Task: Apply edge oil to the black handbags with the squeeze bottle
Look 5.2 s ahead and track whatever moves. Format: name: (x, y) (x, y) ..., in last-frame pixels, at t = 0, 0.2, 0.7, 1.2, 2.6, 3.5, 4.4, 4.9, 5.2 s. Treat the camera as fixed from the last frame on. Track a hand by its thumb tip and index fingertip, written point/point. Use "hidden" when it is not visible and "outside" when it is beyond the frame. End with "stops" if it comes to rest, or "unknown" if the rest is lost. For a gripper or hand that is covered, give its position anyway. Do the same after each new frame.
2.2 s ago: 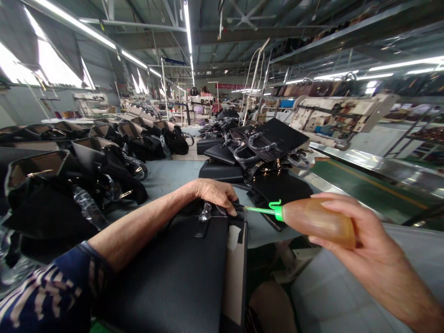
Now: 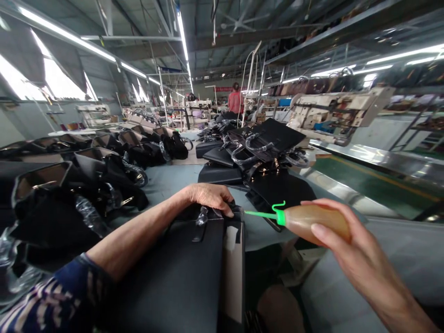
squeeze bottle with green nozzle: (314, 223) (311, 222) (305, 215) (307, 220) (317, 242) (312, 228) (313, 224) (302, 211) (295, 207)
black handbag with gold clasp: (182, 270) (181, 274) (181, 273) (184, 275) (187, 279) (189, 276) (190, 241) (198, 222) (198, 222)
left hand: (232, 218)/(224, 216) (232, 219)/(224, 217) (232, 219)/(225, 217) (233, 218)/(224, 216) (233, 217)/(225, 215) (234, 216)/(226, 214) (229, 185)/(227, 186) (224, 178)/(227, 181) (227, 180)/(228, 181)
right hand: (313, 219)/(314, 203) (307, 221)/(312, 201) (301, 214)/(308, 196) (301, 215)/(305, 200) (312, 240)/(310, 217) (303, 221)/(305, 205) (310, 212)/(303, 203) (300, 205)/(303, 193) (291, 205)/(299, 190)

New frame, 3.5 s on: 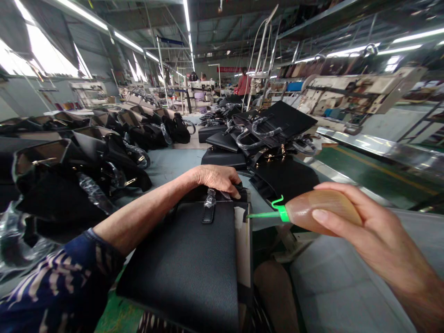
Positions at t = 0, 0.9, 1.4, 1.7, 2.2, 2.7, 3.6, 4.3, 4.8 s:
squeeze bottle with green nozzle: (321, 212) (322, 208) (310, 195) (304, 191) (297, 202) (295, 209) (292, 218) (296, 224) (297, 213)
black handbag with gold clasp: (194, 252) (195, 220) (203, 204) (203, 204) (202, 204) (202, 206) (209, 213) (216, 217) (210, 196)
left hand: (239, 199)/(231, 197) (236, 168)/(234, 170) (231, 161)/(233, 164) (233, 163)/(234, 165) (231, 162)/(234, 165) (230, 163)/(234, 167) (230, 169)/(229, 171) (227, 185)/(232, 178) (220, 148)/(221, 150)
right hand: (313, 206)/(315, 190) (322, 197)/(313, 189) (310, 190)/(312, 179) (301, 190)/(309, 176) (294, 202)/(301, 186) (290, 208)/(296, 192) (288, 217)/(293, 201) (293, 222)/(296, 207) (296, 208)/(298, 197)

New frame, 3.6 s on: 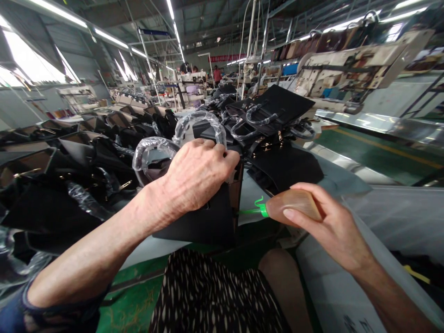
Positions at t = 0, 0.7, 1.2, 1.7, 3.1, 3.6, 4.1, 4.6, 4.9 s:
squeeze bottle with green nozzle: (291, 207) (296, 213) (297, 201) (303, 206) (291, 215) (289, 222) (289, 228) (288, 234) (290, 236)
black handbag with gold clasp: (203, 211) (207, 215) (200, 194) (193, 197) (188, 220) (189, 223) (190, 239) (190, 242) (190, 245)
left hand: (222, 163)/(221, 165) (216, 180)/(222, 172) (205, 141)/(209, 143) (204, 189)/(214, 175) (178, 262)/(204, 241) (170, 284)/(200, 261) (169, 314)/(191, 264) outside/(182, 282) outside/(179, 282)
right hand: (287, 207)/(291, 190) (292, 211)/(295, 195) (294, 197)/(296, 185) (302, 203)/(302, 190) (288, 214)/(292, 199) (285, 220)/(288, 204) (286, 226)/(289, 211) (284, 231)/(287, 217) (286, 231)/(286, 218)

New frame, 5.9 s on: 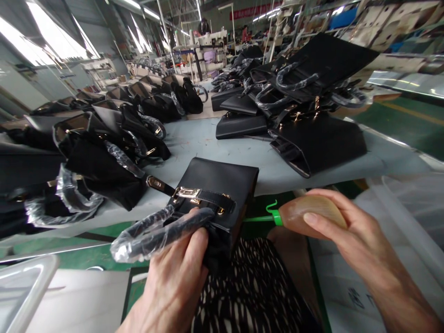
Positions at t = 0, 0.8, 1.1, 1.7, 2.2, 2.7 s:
squeeze bottle with green nozzle: (309, 216) (306, 232) (303, 239) (299, 250) (298, 258) (306, 257)
left hand: (189, 249)/(208, 219) (192, 252)/(208, 236) (193, 248)/(205, 242) (194, 236)/(201, 235) (204, 226)/(207, 224) (202, 222)/(206, 219)
right hand: (306, 210)/(308, 197) (300, 229)/(302, 211) (298, 235)/(298, 216) (291, 247)/(292, 227) (290, 256)/(290, 232) (301, 254)/(300, 229)

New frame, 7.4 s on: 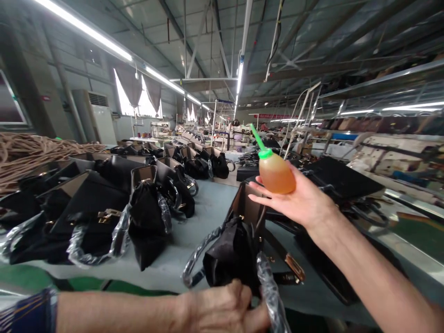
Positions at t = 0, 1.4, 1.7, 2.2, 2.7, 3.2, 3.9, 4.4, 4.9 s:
squeeze bottle with green nozzle: (276, 173) (314, 182) (329, 197) (322, 195) (326, 197) (316, 199) (314, 199) (320, 202) (324, 203)
black handbag with gold clasp: (239, 242) (289, 254) (299, 264) (293, 262) (296, 265) (294, 265) (292, 267) (292, 264) (295, 263)
left hand: (248, 329)/(259, 317) (254, 235)/(257, 241) (253, 235)/(256, 225) (233, 234)/(241, 210) (233, 232)/(238, 233) (263, 213)/(238, 219) (247, 230)/(237, 224) (254, 222)/(257, 224) (253, 218)/(258, 220)
right hand: (282, 165)/(265, 167) (318, 174)/(298, 173) (330, 186)/(303, 184) (326, 183)/(310, 178) (331, 187)/(314, 180) (325, 187)/(304, 183) (325, 186)/(307, 183) (331, 189)/(314, 185) (333, 189)/(317, 184)

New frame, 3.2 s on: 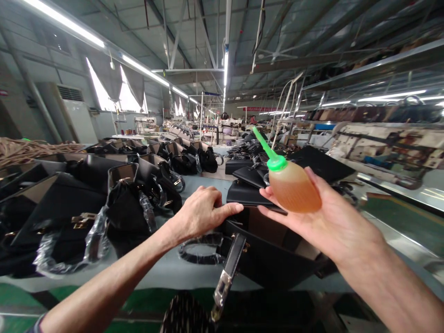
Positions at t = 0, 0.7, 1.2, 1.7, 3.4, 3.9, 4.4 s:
squeeze bottle with green nozzle: (293, 186) (290, 186) (296, 189) (299, 189) (277, 183) (369, 194) (401, 240)
black handbag with gold clasp: (272, 250) (272, 252) (273, 248) (274, 247) (276, 258) (263, 269) (247, 278)
left hand: (243, 204)/(221, 211) (230, 221)/(221, 216) (237, 213)/(241, 214) (236, 209)/(241, 210) (237, 211)/(244, 211) (241, 205)/(247, 210) (264, 229)/(253, 220)
right hand: (301, 174)/(282, 171) (300, 173)/(284, 171) (306, 175)/(291, 173) (307, 175)/(294, 172) (282, 167)/(272, 169) (376, 167)/(347, 170) (388, 234)/(392, 210)

